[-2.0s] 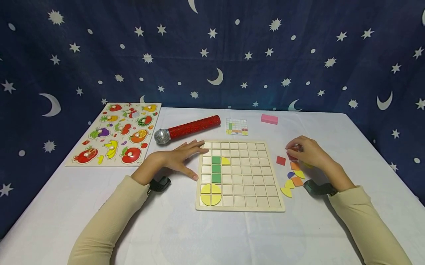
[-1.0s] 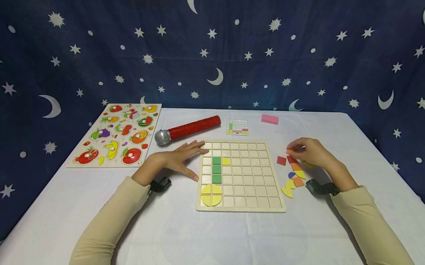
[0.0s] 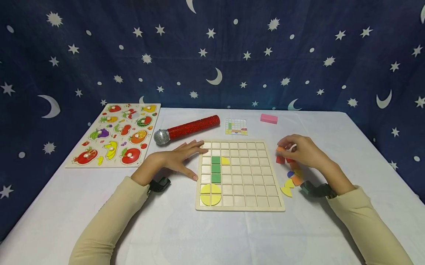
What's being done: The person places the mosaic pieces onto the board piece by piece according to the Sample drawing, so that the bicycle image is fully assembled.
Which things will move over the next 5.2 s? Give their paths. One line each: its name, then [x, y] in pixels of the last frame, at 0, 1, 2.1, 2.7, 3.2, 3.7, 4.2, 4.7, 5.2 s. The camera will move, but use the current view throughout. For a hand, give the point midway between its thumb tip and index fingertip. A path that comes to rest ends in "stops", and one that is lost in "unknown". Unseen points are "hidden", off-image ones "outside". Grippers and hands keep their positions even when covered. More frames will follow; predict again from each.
orange square tile: [280, 150] [250, 173] [233, 190] [227, 190] stops
right hand: [280, 151] [250, 177] [234, 195] [227, 195] [236, 188] [259, 169] [278, 161] [292, 168] [291, 165]

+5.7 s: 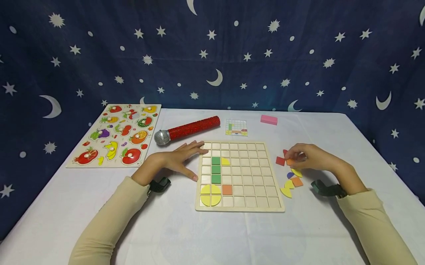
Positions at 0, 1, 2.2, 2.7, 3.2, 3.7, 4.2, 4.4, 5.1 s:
orange square tile: [290, 162] [284, 163] [258, 182] [247, 190] [244, 191] [239, 190] stops
right hand: [289, 165] [284, 166] [258, 187] [247, 195] [246, 196] [242, 196] [242, 197] [243, 196] [265, 182]

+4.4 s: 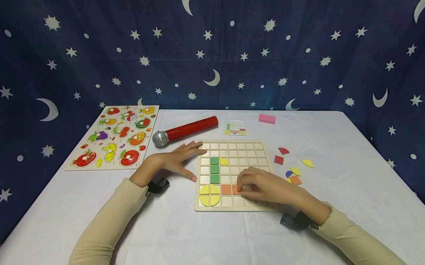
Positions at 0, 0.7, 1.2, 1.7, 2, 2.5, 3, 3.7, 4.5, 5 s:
orange square tile: [296, 180] [296, 180] [296, 180] [295, 180] [291, 174] [290, 173] [288, 171] [267, 181] [248, 189] [247, 190]
right hand: [242, 195] [263, 182] [290, 176] [295, 184] [291, 178] [290, 177] [287, 176] [267, 186] [252, 196] [251, 196]

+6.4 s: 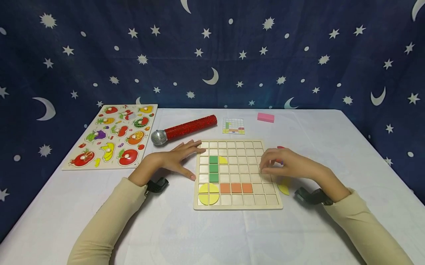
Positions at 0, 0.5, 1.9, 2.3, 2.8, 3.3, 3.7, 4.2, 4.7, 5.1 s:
red quarter-circle tile: [281, 147] [282, 150] [282, 150] [277, 154] [265, 166] [259, 176] stops
right hand: [265, 174] [279, 158] [283, 153] [279, 156] [266, 170] [260, 181] [260, 182] [259, 182] [266, 175] [275, 166]

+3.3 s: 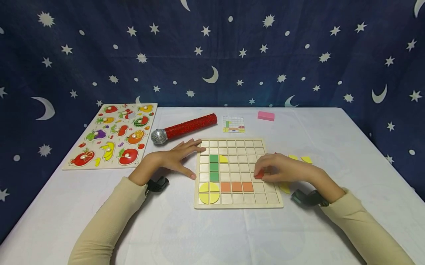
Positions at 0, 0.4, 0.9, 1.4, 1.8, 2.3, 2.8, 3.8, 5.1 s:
red square tile: hidden hidden hidden hidden [277, 158] [277, 157] [275, 162] [267, 176] [267, 177]
right hand: [261, 180] [261, 181] [260, 181] [266, 174] [276, 165] [279, 161] [278, 165] [267, 181] [291, 163]

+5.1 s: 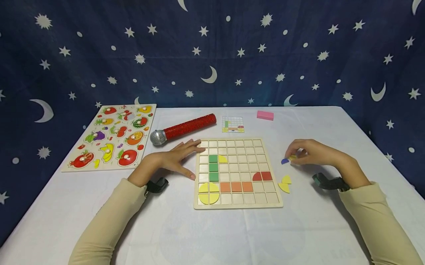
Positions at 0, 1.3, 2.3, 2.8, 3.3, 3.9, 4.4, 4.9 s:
yellow quarter-circle tile: [292, 158] [293, 161] [285, 165] [272, 174] [260, 186] stops
right hand: [291, 162] [295, 164] [286, 170] [272, 181] [260, 190] [262, 191] [265, 188] [280, 180]

